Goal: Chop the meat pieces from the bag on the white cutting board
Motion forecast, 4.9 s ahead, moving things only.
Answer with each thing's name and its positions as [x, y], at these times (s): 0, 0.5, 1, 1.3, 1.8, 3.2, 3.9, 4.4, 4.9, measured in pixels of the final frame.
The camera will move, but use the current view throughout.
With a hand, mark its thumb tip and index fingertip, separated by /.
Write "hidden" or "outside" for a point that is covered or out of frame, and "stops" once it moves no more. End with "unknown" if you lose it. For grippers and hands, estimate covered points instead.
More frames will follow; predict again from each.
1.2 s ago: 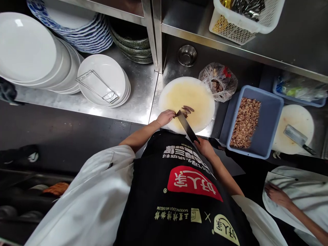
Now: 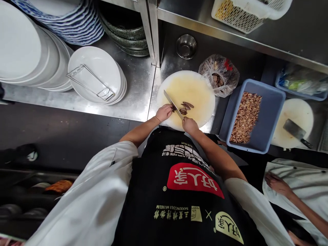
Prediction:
steel cleaver: [174, 106] [183, 115] [176, 110] [179, 115] [192, 120] [202, 120] [202, 117] [197, 116] [197, 115]
dark meat piece: [173, 109] [172, 109] [172, 107] [173, 108] [172, 107] [180, 98] [176, 98] stops
left hand: [172, 111]/[173, 112] [171, 111]/[173, 112] [171, 111]/[172, 111] [171, 111]/[172, 111] [173, 112]/[174, 111] [178, 100]/[179, 99] [193, 112]/[194, 104] [186, 110]/[187, 110] [187, 112]/[189, 111]
right hand: [184, 122]/[185, 123] [194, 131]/[195, 132] [186, 123]/[187, 125] [188, 129]/[189, 131] [198, 136]/[199, 139] [204, 135]/[203, 138] [203, 131]/[202, 134] stops

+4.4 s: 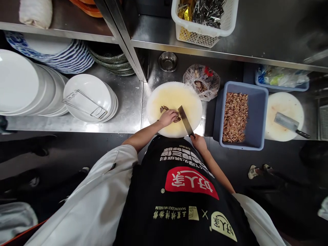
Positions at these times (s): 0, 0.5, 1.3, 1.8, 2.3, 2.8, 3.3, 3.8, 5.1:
steel cleaver: [186, 122] [186, 121] [183, 124] [182, 121] [183, 125] [175, 114] [183, 123] [175, 117] [179, 127]
left hand: [175, 117]/[177, 117] [176, 119]/[179, 118] [177, 120]/[179, 119] [176, 119]/[177, 119] [175, 122]/[176, 122] [174, 121]/[176, 121] [175, 124]/[175, 123] [174, 122]/[175, 123] [169, 120]/[170, 121]
right hand: [191, 136]/[192, 139] [191, 136]/[192, 138] [190, 137]/[189, 139] [188, 135]/[188, 137] [191, 140]/[191, 143] [182, 129]/[182, 130] [191, 138]/[191, 139] [183, 132]/[183, 134] [189, 141]/[189, 141]

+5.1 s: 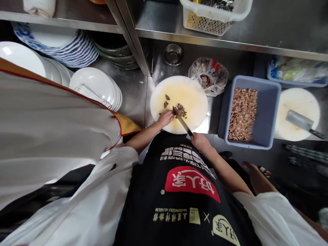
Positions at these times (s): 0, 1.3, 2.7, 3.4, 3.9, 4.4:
steel cleaver: [183, 122] [185, 125] [188, 127] [182, 122] [176, 119] hidden
left hand: [173, 116]/[174, 117] [176, 119]/[177, 119] [172, 116]/[173, 117] [173, 118]/[174, 119] [171, 116]/[173, 117] [163, 113]/[164, 113]
right hand: [193, 137]/[193, 137] [192, 138]/[192, 138] [197, 141]/[197, 143] [190, 139]/[192, 138] [182, 136]/[187, 135] unknown

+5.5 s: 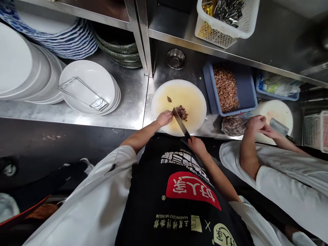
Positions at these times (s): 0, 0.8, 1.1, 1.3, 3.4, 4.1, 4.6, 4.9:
steel cleaver: [181, 124] [179, 126] [183, 120] [179, 121] [245, 105] [238, 109] [236, 109] [234, 109]
bunch of dark meat slices: [182, 113] [182, 113] [182, 113] [182, 113] [251, 96] hidden hidden hidden
dark meat piece: [169, 99] [169, 100] [173, 115] [171, 114] hidden hidden hidden hidden
left hand: [172, 117]/[173, 119] [167, 103]/[171, 104] [171, 116]/[172, 116] [171, 117]/[172, 117] [250, 93]/[247, 93] [254, 122]/[253, 123] [236, 131]/[239, 127] [239, 128]/[240, 126]
right hand: [190, 140]/[190, 140] [189, 140]/[189, 141] [190, 135]/[190, 138] [189, 136]/[189, 138] [239, 103]/[241, 107] [227, 121]/[230, 123] unknown

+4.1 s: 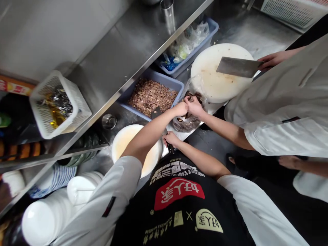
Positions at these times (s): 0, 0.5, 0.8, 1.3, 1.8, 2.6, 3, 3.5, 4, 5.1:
steel cleaver: [160, 120] [160, 121] [160, 121] [160, 123] [156, 136] [149, 151] [146, 153] [140, 148] [136, 147] [136, 149]
small fatty meat chunk: hidden hidden [184, 120] [151, 122] [141, 151] [142, 150] [142, 150] [140, 149] stops
left hand: [187, 110]/[188, 110] [187, 127]/[188, 120] [187, 122]/[186, 120] [155, 125]/[153, 123] [142, 153]/[144, 151] [143, 153]/[146, 151] [143, 153]/[146, 151] [141, 153]/[144, 150] [141, 151]/[145, 150] [138, 151]/[140, 152]

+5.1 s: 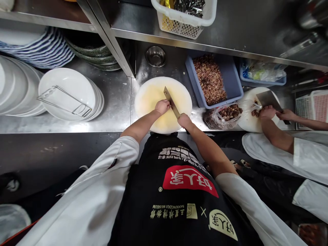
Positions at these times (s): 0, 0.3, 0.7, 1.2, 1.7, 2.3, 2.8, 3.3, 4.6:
steel cleaver: [172, 103] [172, 103] [176, 111] [180, 116] [176, 112] [176, 112] [173, 110] [169, 108] [181, 118]
small fatty meat chunk: [170, 105] [170, 105] [169, 109] [170, 109] [169, 110] [168, 110] [168, 109] [168, 108] [166, 112]
left hand: [168, 106]/[169, 108] [169, 107]/[170, 109] [165, 110]/[167, 110] [166, 110]/[169, 111] [169, 112]/[169, 114] [167, 112]/[169, 114] [167, 112]/[169, 113] [167, 110]/[168, 111] [168, 114]/[168, 110]
right hand: [179, 119]/[180, 120] [179, 120]/[179, 121] [183, 125]/[183, 127] [186, 130]/[186, 134] [183, 126]/[184, 129] [185, 126]/[185, 130] [180, 123]/[183, 126] [177, 122]/[179, 123] [186, 133]/[185, 135]

